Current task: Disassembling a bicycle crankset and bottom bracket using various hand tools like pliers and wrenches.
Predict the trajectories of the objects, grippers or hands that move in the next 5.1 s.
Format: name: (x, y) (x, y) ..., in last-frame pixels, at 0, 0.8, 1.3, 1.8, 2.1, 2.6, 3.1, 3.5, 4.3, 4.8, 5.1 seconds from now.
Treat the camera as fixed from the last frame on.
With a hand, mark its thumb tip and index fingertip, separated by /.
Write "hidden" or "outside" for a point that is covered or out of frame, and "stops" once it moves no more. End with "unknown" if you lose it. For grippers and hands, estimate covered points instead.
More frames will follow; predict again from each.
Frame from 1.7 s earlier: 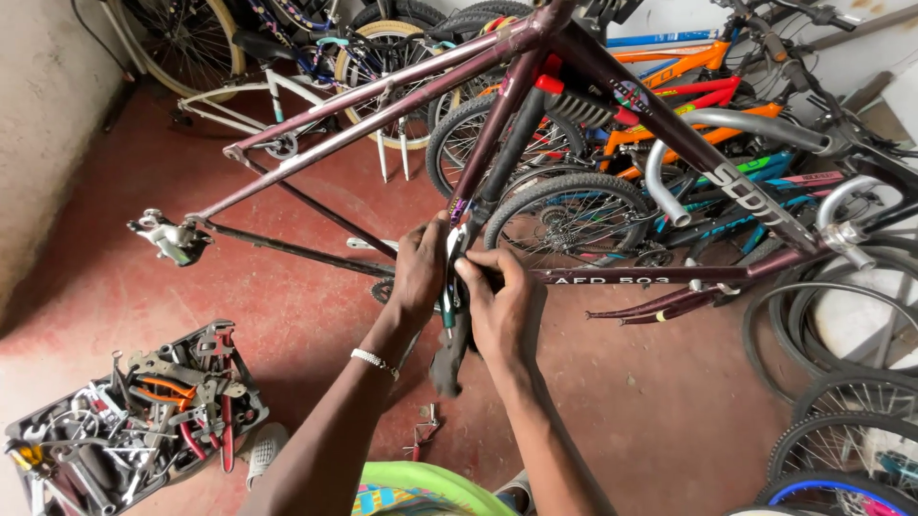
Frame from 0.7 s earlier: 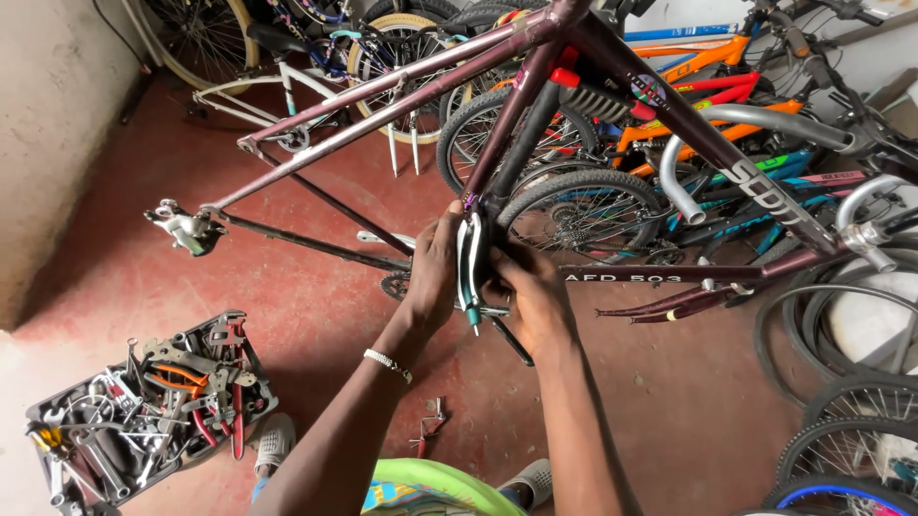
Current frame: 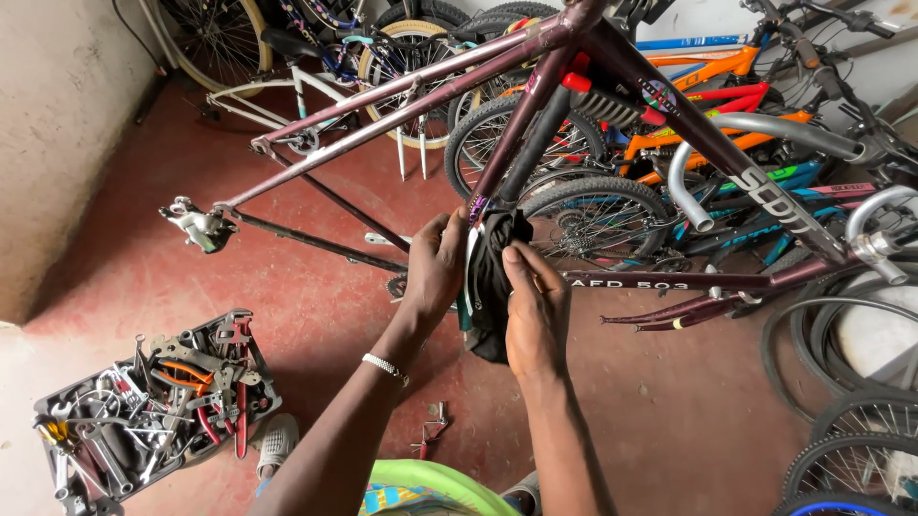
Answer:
silver front derailleur: (472, 255) (480, 253) (483, 258) (484, 257) (481, 245) (476, 245) (474, 260) (470, 251) (503, 238) (521, 237) (519, 227)
black rag: (492, 287) (487, 291) (485, 290) (494, 285) (482, 277) (479, 279) (492, 274) (514, 299) (509, 291) (514, 286) (513, 282)
teal T-handle hex key: (465, 315) (463, 321) (461, 322) (463, 319) (450, 315) (448, 315) (455, 316) (448, 295) (473, 287) (471, 303) (470, 300)
left hand: (467, 208)/(470, 251) (472, 222)/(485, 241) (476, 221)/(488, 243) (481, 220)/(492, 236) (473, 215)/(486, 228) (467, 218)/(479, 227) (470, 210)/(487, 242) (435, 203)/(469, 237) (475, 226)/(485, 248) (515, 235)/(503, 254) (507, 232)/(513, 234)
right hand: (501, 251)/(499, 241) (490, 243)/(485, 252) (505, 247)/(497, 240) (499, 229)/(495, 246) (491, 234)/(483, 251) (486, 227)/(479, 249) (515, 224)/(502, 234) (516, 266)/(518, 264) (511, 259)/(518, 252) (536, 246)/(546, 253) (509, 254)/(529, 233)

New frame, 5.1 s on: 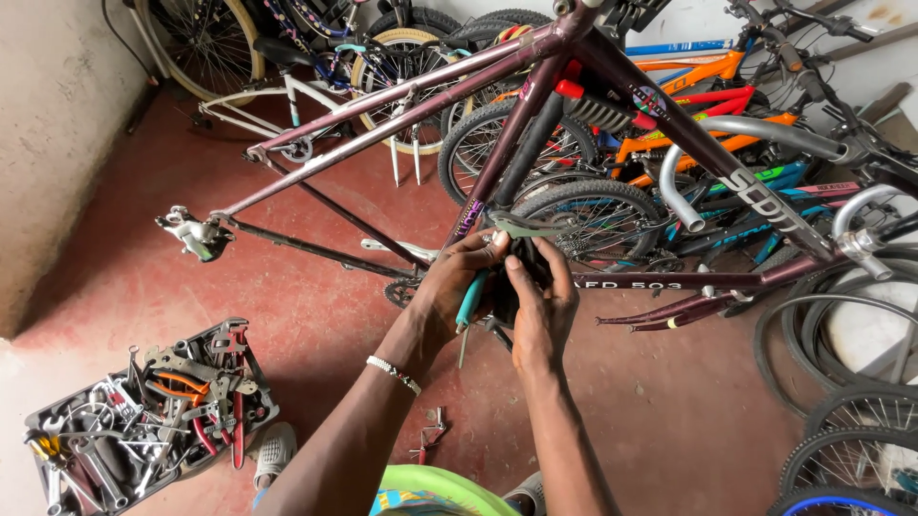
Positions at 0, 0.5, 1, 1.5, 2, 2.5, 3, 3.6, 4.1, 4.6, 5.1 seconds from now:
silver front derailleur: (514, 229) (528, 242) (519, 240) (513, 237) (510, 240) (495, 233) (459, 223) (452, 213) (456, 220) (460, 223) (463, 225)
black rag: (509, 284) (520, 295) (536, 282) (550, 285) (551, 289) (518, 297) (488, 314) (481, 322) (515, 281) (515, 288) (520, 287)
teal T-handle hex key: (468, 302) (481, 309) (473, 311) (471, 315) (462, 313) (455, 295) (450, 264) (541, 229) (659, 285) (653, 292) (670, 296)
left hand: (502, 234)/(508, 236) (527, 245)/(525, 245) (517, 245)/(516, 235) (509, 248)/(515, 222) (511, 249)/(518, 226) (468, 218)/(492, 207) (440, 199)/(450, 207) (440, 193)/(447, 205) (449, 202)/(440, 208) (467, 209)/(450, 213) (470, 211)/(450, 217)
right hand: (505, 257)/(523, 235) (532, 251)/(550, 245) (577, 256)/(579, 250) (569, 242)/(575, 236) (564, 251)/(557, 243) (547, 252)/(538, 251) (490, 283)/(485, 269) (492, 281)/(487, 301) (557, 242)/(544, 230) (554, 246)/(544, 237) (568, 245)/(555, 237)

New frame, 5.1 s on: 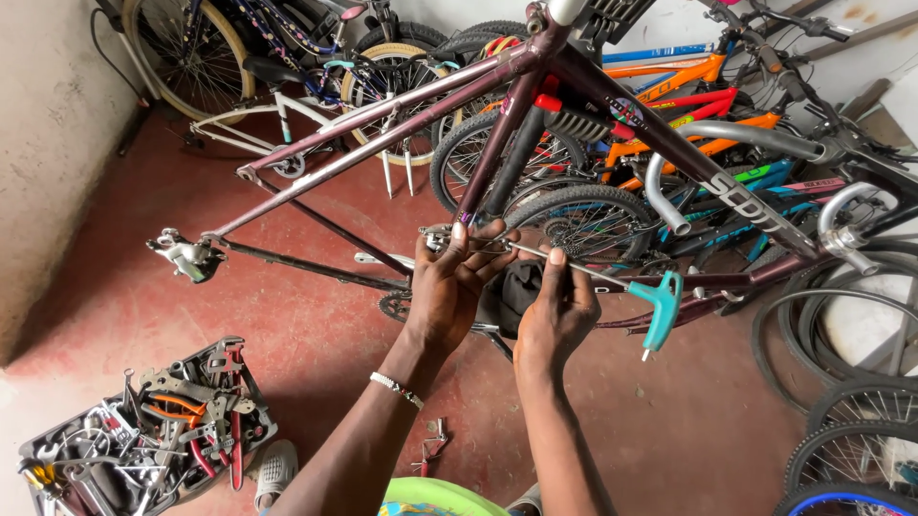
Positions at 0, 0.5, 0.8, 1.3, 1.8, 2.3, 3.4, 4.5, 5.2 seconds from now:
black rag: (509, 298) (510, 301) (512, 304) (511, 308) (515, 303) (513, 308) (510, 319) stops
teal T-handle hex key: (657, 304) (658, 300) (660, 304) (664, 310) (686, 267) (681, 270) (675, 281) (667, 297) (679, 286)
left hand: (456, 224)/(437, 230) (456, 225)/(438, 234) (456, 225)/(440, 235) (457, 227)/(444, 235) (473, 241)/(450, 210) (475, 255)/(446, 213) (482, 261)/(449, 220) (486, 253)/(458, 215) (488, 253)/(456, 211)
right hand: (554, 255)/(542, 247) (548, 251)/(538, 244) (557, 256)/(544, 250) (564, 257)/(546, 253) (579, 252)/(556, 253) (563, 252)/(549, 249) (562, 256)/(551, 258) (567, 266)/(545, 265) (573, 275)/(550, 277)

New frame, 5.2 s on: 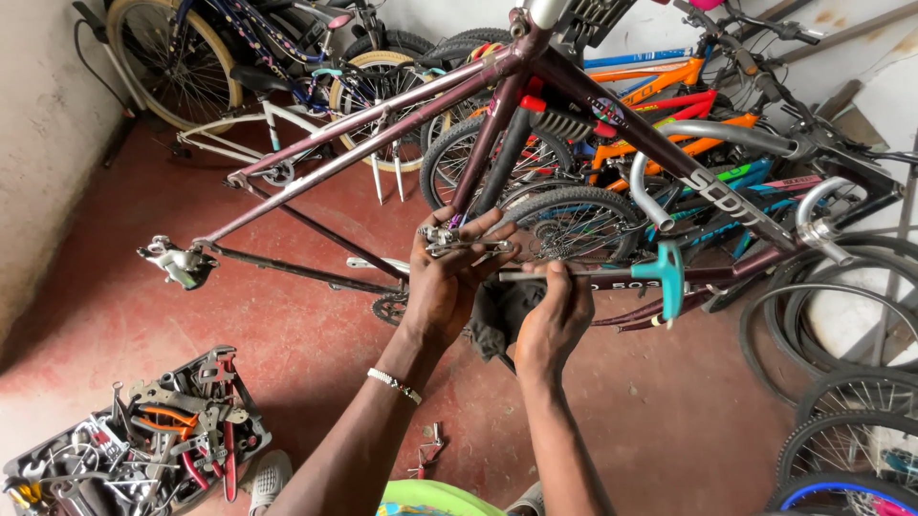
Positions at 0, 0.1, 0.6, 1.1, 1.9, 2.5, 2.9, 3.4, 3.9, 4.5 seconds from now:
black rag: (499, 317) (498, 321) (489, 339) (489, 331) (488, 319) (476, 326) (493, 307) (487, 306) (490, 297) (492, 296)
teal T-handle hex key: (661, 275) (647, 247) (587, 199) (542, 243) (537, 243) (496, 255) (537, 253) (515, 261) (523, 262) (529, 262)
left hand: (477, 249)/(444, 209) (478, 247)/(444, 210) (476, 245)/(450, 215) (468, 245)/(446, 222) (468, 241)/(444, 220) (479, 234)/(450, 215) (477, 239)/(451, 220) (479, 243)/(452, 224) stops
right hand: (560, 268)/(538, 272) (553, 269)/(534, 269) (553, 253)/(538, 254) (538, 243)/(522, 260) (533, 245)/(512, 268) (481, 255)/(491, 230) (523, 254)/(529, 233) (500, 251)/(507, 233) (505, 256)/(515, 235) (512, 253)/(522, 236)

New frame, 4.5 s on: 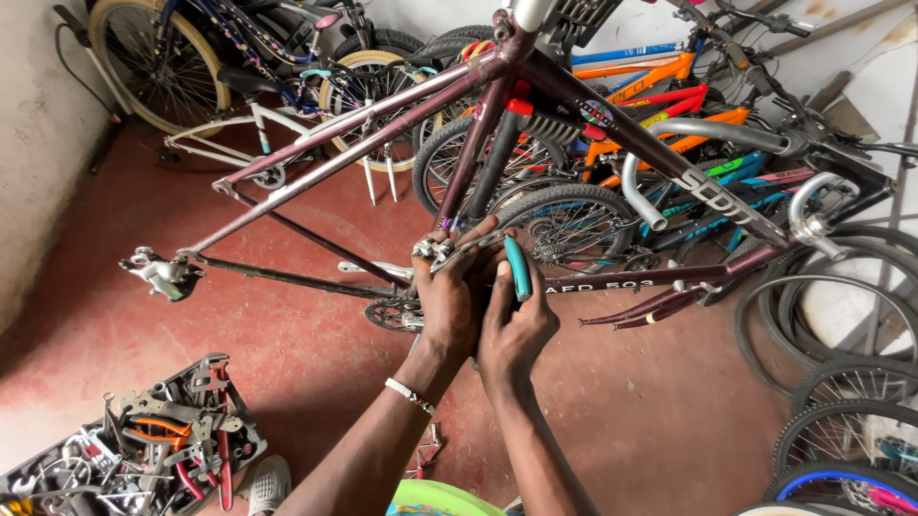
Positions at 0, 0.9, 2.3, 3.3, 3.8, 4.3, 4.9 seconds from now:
silver front derailleur: (446, 252) (460, 263) (449, 249) (468, 249) (466, 248) (465, 255) (471, 247)
black rag: (480, 304) (495, 308) (468, 341) (481, 302) (477, 300) (475, 306) (477, 295)
teal T-handle hex key: (516, 268) (547, 249) (477, 257) hidden hidden hidden hidden
left hand: (469, 251)/(440, 237) (498, 281)/(461, 214) (474, 252)/(468, 228) (473, 285)/(476, 269) (477, 290)/(475, 275) (470, 293)/(479, 287) (471, 294)/(479, 282)
right hand: (499, 260)/(510, 242) (529, 258)/(532, 254) (454, 330)/(470, 310) (476, 266)/(479, 253) (481, 254)/(469, 263) (475, 268)/(471, 270) (480, 262)/(474, 255)

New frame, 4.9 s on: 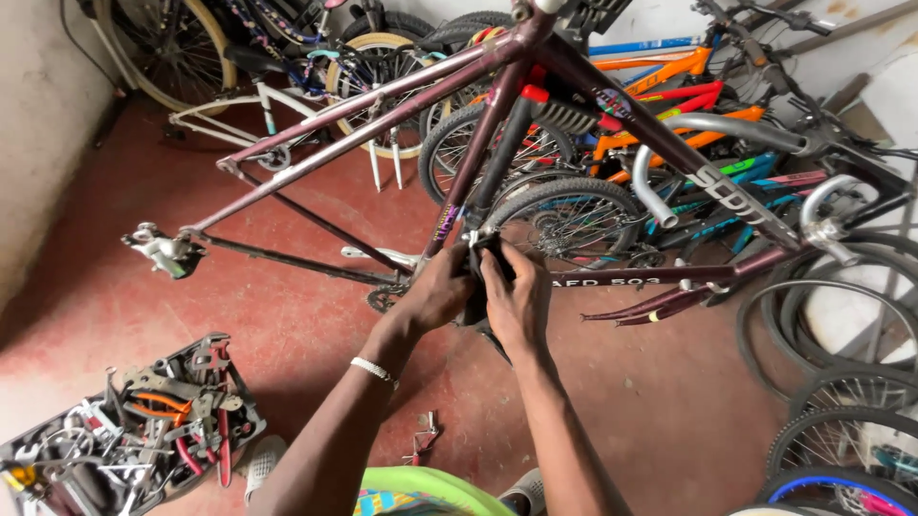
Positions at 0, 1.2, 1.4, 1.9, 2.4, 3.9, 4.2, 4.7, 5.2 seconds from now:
silver front derailleur: (478, 238) (472, 250) (469, 249) (458, 252) (460, 254) (487, 264) stops
black rag: (482, 287) (490, 294) (472, 298) (459, 285) (460, 273) (497, 328) (485, 327) (485, 345) (532, 303)
left hand: (476, 285)/(484, 274) (485, 288)/(473, 287) (474, 291)/(469, 283) (464, 287)/(467, 284) (459, 294)/(463, 292) (500, 306)/(495, 290) (479, 309)/(484, 294) (478, 312)/(489, 299) (501, 292)/(481, 293)
right hand: (486, 254)/(480, 246) (473, 274)/(478, 260) (474, 271)/(470, 257) (462, 269)/(461, 255) (464, 273)/(462, 261) (512, 264)/(512, 255) (506, 250)/(508, 257) (510, 253)/(508, 266) (578, 259)/(565, 259)

